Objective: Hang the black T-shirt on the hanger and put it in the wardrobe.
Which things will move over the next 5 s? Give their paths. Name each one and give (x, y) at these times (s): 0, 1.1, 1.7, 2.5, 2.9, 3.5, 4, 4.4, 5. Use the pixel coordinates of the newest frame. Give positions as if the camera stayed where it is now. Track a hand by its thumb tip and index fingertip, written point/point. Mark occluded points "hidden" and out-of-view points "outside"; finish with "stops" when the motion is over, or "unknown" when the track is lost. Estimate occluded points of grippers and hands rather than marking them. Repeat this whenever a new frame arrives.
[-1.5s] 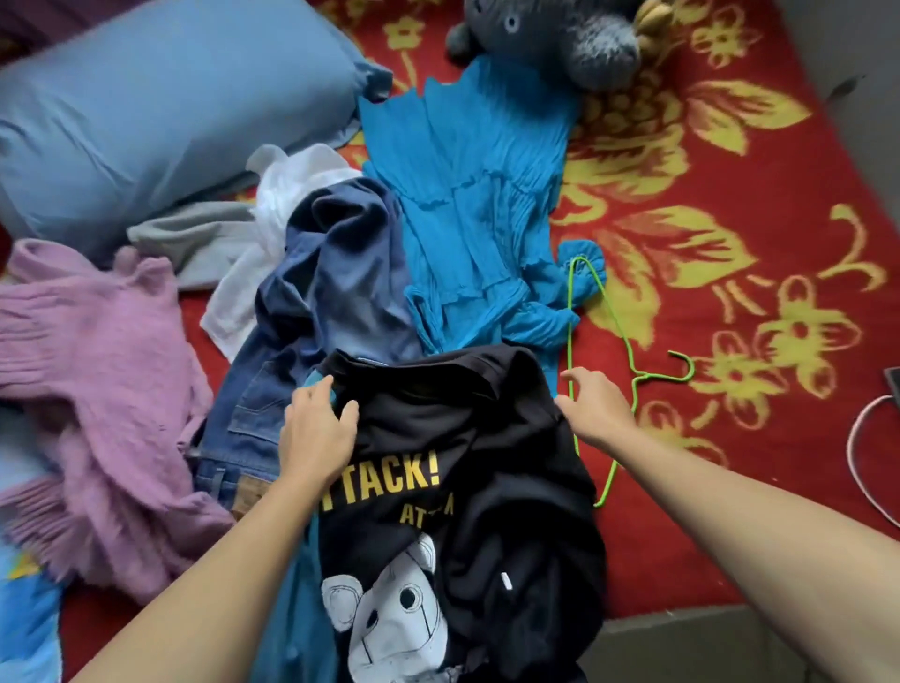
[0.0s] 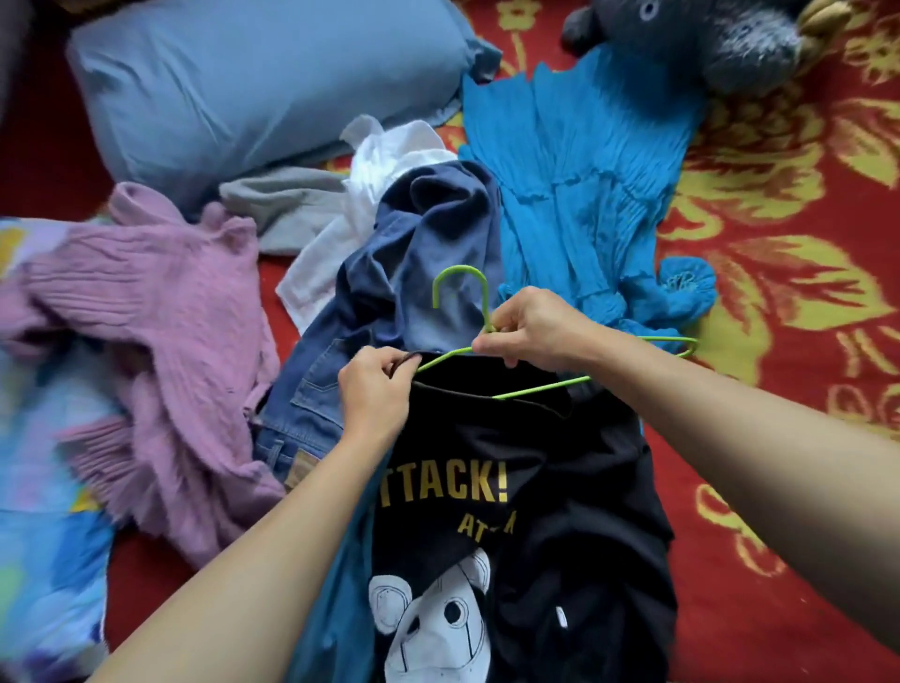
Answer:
black printed T-shirt: (506, 521) (480, 535) (490, 528) (496, 532) (498, 548) (492, 541) (488, 606) hidden hidden
green wire hanger: (489, 355) (398, 380) (406, 402) (417, 392) (428, 404) (500, 354) (536, 236) hidden hidden
left hand: (416, 353)/(412, 356) (421, 371)/(409, 389) (425, 393)/(388, 425) (426, 382)/(407, 407) (444, 401)/(436, 407) (400, 372)/(395, 375) (326, 303)/(312, 326) unknown
right hand: (472, 344)/(507, 359) (507, 372)/(508, 329) (607, 356)/(603, 344) (546, 368)/(543, 367) (490, 393)/(482, 400) (539, 359)/(540, 361) (595, 256)/(601, 257) unknown

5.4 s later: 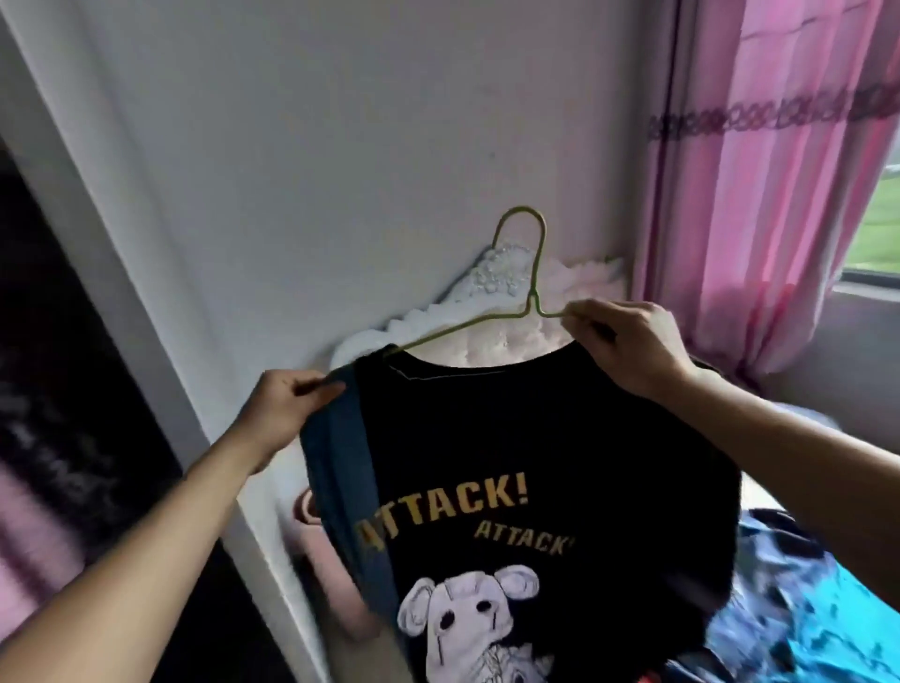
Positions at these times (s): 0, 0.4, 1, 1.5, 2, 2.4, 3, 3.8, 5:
black printed T-shirt: (527, 514) (201, 679) outside (128, 513) (33, 492) (2, 450) (9, 407) (9, 401) outside
green wire hanger: (532, 313) (162, 425) outside (38, 384) outside outside outside outside outside
pink garment on a hanger: (28, 549) (28, 549) (28, 549) (28, 549) outside outside outside outside outside
left hand: (343, 388)/(346, 400) (17, 518)/(22, 526) outside outside outside outside outside outside outside
right hand: (568, 318)/(565, 313) (226, 418)/(243, 419) outside (67, 386)/(84, 390) (21, 378)/(17, 390) outside outside outside (26, 277)/(36, 282)

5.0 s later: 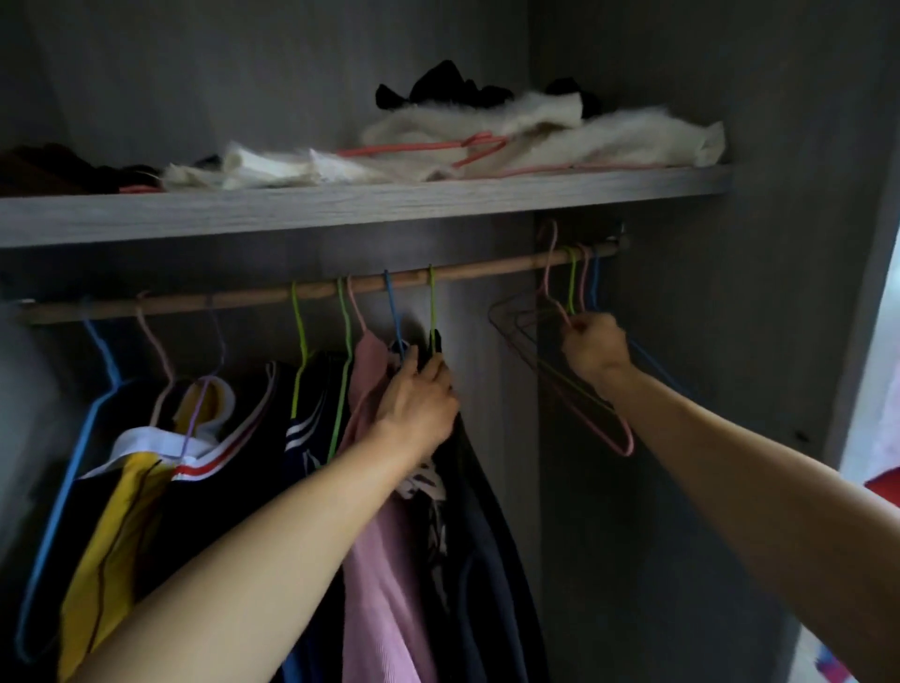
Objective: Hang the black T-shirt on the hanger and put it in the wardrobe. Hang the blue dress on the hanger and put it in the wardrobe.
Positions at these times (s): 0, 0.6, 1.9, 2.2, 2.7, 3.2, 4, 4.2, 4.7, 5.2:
black printed T-shirt: (485, 542) (408, 588) hidden hidden hidden hidden hidden hidden hidden hidden
pink wire hanger: (560, 352) (531, 387) hidden hidden hidden hidden hidden hidden hidden hidden
pink garment on a hanger: (382, 563) outside hidden hidden hidden hidden hidden hidden hidden hidden
black and white patterned garment on a hanger: (426, 493) (355, 511) hidden hidden hidden hidden hidden hidden hidden hidden
left hand: (442, 404)/(449, 385) (370, 437)/(391, 415) outside outside outside outside outside outside outside outside
right hand: (568, 329)/(561, 336) (555, 355)/(548, 364) unknown

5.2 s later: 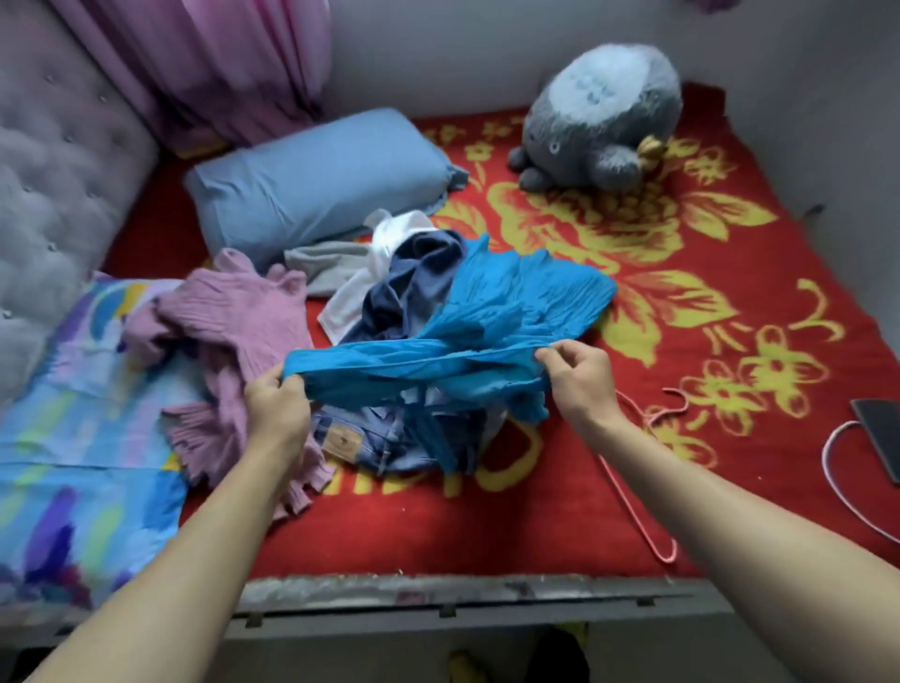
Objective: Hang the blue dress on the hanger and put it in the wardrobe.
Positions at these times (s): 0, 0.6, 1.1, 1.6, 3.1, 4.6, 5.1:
pink wire hanger: (640, 458) (640, 458) (640, 458) (640, 458) (617, 295) (422, 368) (435, 371)
blue dress: (485, 338) (453, 132) (470, 214) (483, 431) (505, 443) (483, 453) (484, 456)

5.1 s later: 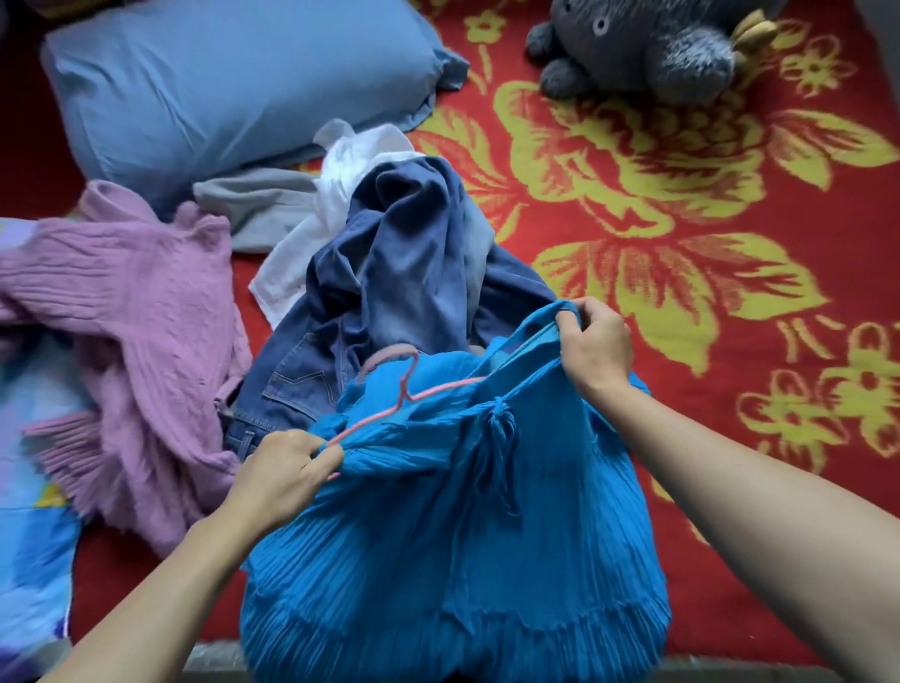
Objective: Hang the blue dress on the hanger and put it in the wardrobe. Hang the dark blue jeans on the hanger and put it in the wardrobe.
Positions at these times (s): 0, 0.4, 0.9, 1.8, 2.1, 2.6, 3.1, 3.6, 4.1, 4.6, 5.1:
pink wire hanger: (405, 401) (465, 322) (473, 294) hidden hidden hidden hidden hidden hidden hidden hidden
left hand: (338, 451)/(298, 474) (394, 356)/(382, 382) (257, 352)/(277, 335) unknown
right hand: (567, 311)/(562, 317) (531, 355)/(547, 361) (532, 245)/(594, 282) unknown

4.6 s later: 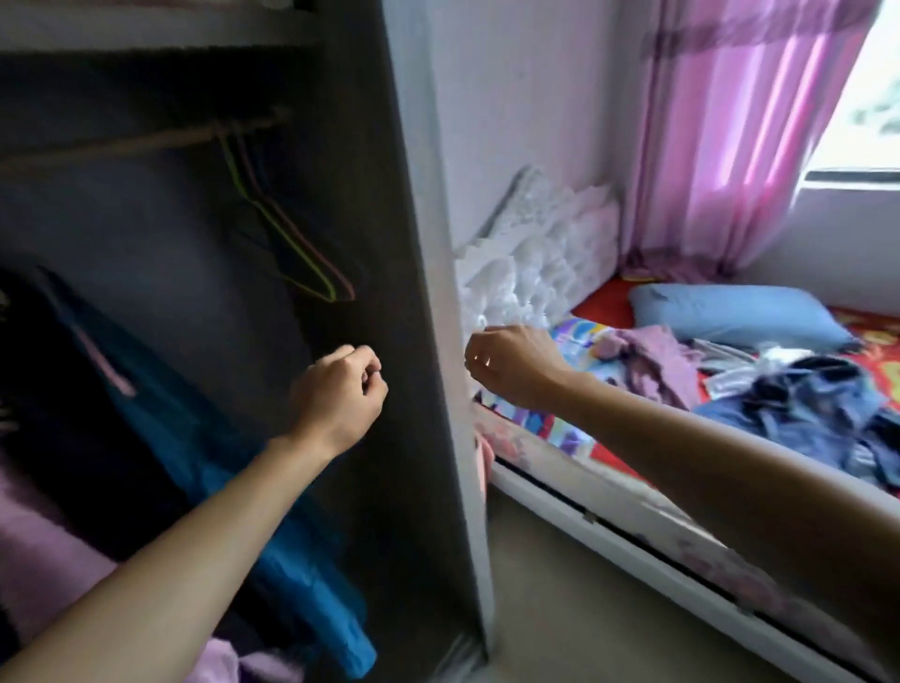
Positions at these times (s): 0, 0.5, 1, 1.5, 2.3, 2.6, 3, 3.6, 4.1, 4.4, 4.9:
dark blue jeans: (802, 415) (802, 415) (802, 415) (802, 415) (807, 431) (815, 414) (827, 421) (853, 437) outside outside outside
left hand: (375, 375)/(376, 378) (719, 441)/(712, 441) (770, 416)/(761, 417) (763, 415)/(756, 418) (740, 476)/(740, 453) (769, 467)/(748, 452) (730, 460)/(739, 462) (707, 443)/(724, 439) (811, 347)/(837, 347) (880, 209)/outside (868, 152)/(899, 149)
right hand: (471, 360)/(469, 363) outside outside (889, 463)/(890, 467) (817, 502)/(810, 493) (848, 467)/(845, 470) (893, 492)/(893, 484) outside outside outside outside

